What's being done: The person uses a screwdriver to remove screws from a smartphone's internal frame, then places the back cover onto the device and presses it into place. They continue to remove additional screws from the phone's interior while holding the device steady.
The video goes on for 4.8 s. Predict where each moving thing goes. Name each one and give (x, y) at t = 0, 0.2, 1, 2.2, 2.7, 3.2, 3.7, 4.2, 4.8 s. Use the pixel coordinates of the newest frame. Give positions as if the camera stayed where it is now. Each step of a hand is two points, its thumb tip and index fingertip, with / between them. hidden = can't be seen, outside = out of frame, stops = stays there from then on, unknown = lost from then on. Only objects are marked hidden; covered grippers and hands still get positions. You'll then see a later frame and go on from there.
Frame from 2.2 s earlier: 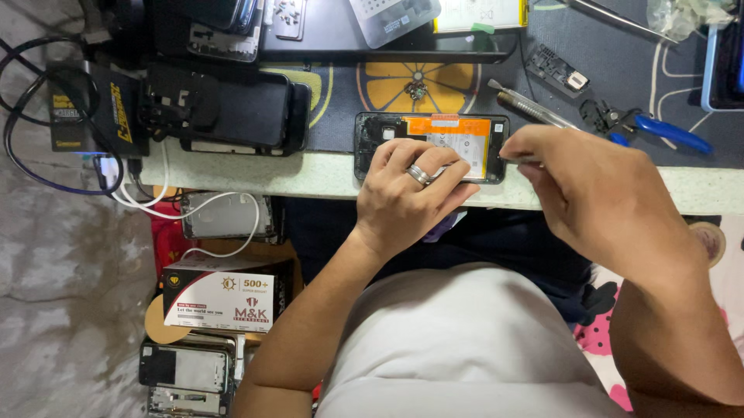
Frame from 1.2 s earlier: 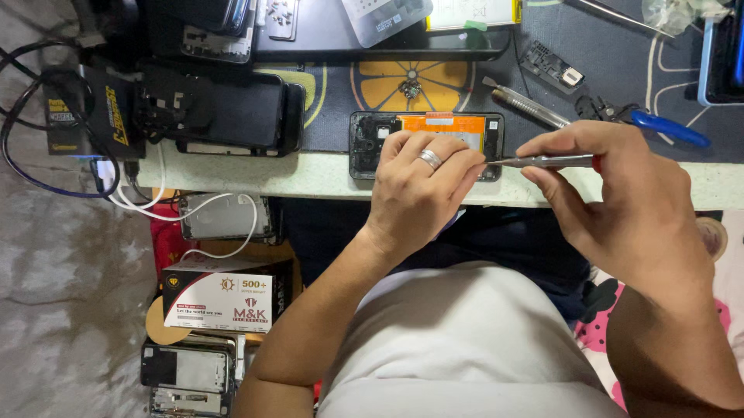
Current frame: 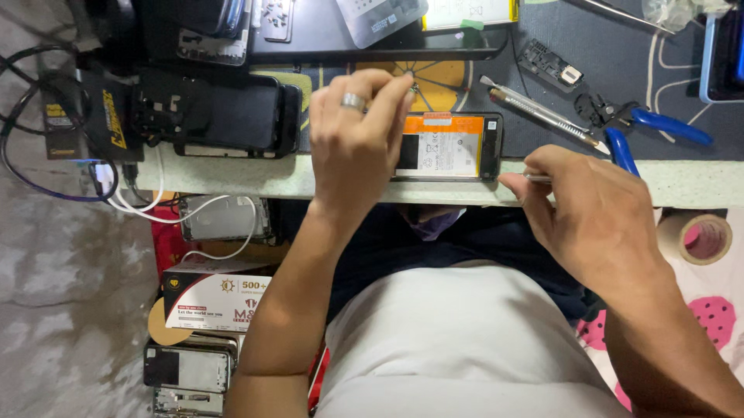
silver precision screwdriver: (542, 178) (539, 175) (527, 166) (537, 142) (536, 149) (538, 152) (536, 153) (531, 150) (525, 150)
left hand: (414, 99)/(408, 87) (464, 180)/(457, 159) (467, 175)/(461, 158) (469, 167)/(461, 142) (470, 169)/(459, 147) (465, 161)/(458, 158) (463, 160)/(456, 157) (423, 113)/(419, 109) (456, 172)/(447, 157)
right hand: (503, 181)/(534, 160) (512, 188)/(516, 166) (514, 178)/(529, 147) (514, 158)/(527, 131) (521, 158)/(536, 128) (518, 163)/(541, 132) (506, 160)/(534, 135) (499, 157)/(525, 132) (502, 160)/(525, 131)

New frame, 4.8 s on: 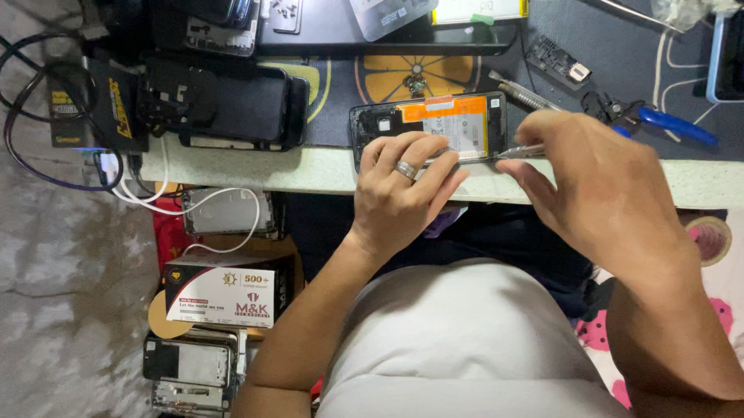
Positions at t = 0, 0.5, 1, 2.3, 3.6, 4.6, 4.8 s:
opened black smartphone with orange-taped battery: (429, 134) (428, 134) (427, 134) (428, 135) (433, 131) (449, 152) (450, 152)
silver precision screwdriver: (532, 150) (540, 143) (528, 149) (534, 151) (530, 148) (466, 113) (454, 109)
right hand: (509, 160)/(534, 131) (510, 161)/(532, 128) (514, 165)/(520, 135) (517, 166)/(532, 134) (511, 154)/(544, 126) (445, 125)/(460, 94) (434, 120)/(452, 92)

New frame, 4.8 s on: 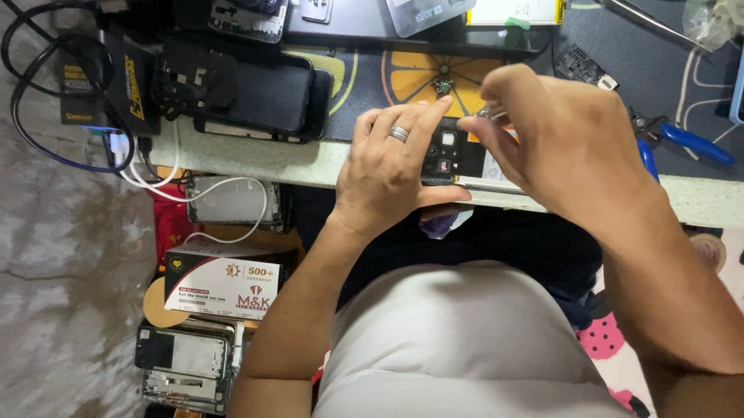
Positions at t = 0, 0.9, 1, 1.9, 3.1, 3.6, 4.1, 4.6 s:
silver precision screwdriver: (494, 113) (488, 107) (487, 106) (489, 99) (505, 126) (506, 129) (475, 137) (500, 132)
left hand: (470, 198)/(443, 98) (467, 200)/(439, 93) (467, 202)/(436, 91) (468, 194)/(443, 117) (448, 150)/(444, 129) (441, 143)/(439, 137) (442, 142)/(440, 137) (442, 79)/(440, 70)
right hand: (471, 122)/(496, 95) (470, 116)/(478, 87) (471, 114)/(484, 81) (472, 114)/(483, 79) (477, 140)/(501, 104) (478, 141)/(500, 106) (464, 149)/(471, 124) (469, 141)/(498, 107)

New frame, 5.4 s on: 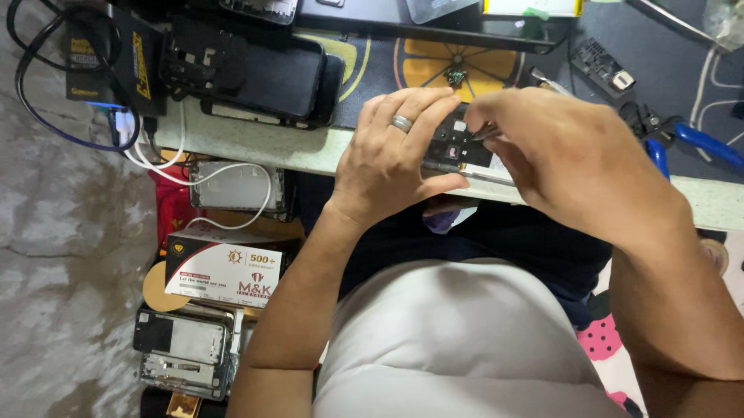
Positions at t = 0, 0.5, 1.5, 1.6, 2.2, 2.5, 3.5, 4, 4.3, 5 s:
silver precision screwdriver: (488, 132) (488, 134) (491, 133) (498, 125) (505, 125) (499, 128) (503, 119) (482, 122) stops
left hand: (468, 182)/(449, 97) (465, 186)/(442, 78) (465, 186)/(446, 83) (465, 188)/(447, 82) (446, 141)/(442, 132) (443, 139)/(439, 131) (447, 77)/(445, 66) (422, 127)/(433, 95) (454, 182)/(442, 92) (454, 182)/(440, 86)
right hand: (480, 141)/(485, 110) (473, 149)/(482, 107) (485, 142)/(491, 107) (487, 141)/(494, 106) (485, 140)/(507, 103) (478, 141)/(491, 111) (472, 129)/(497, 97) (464, 143)/(484, 107) (458, 134)/(473, 107) (464, 140)/(471, 109)

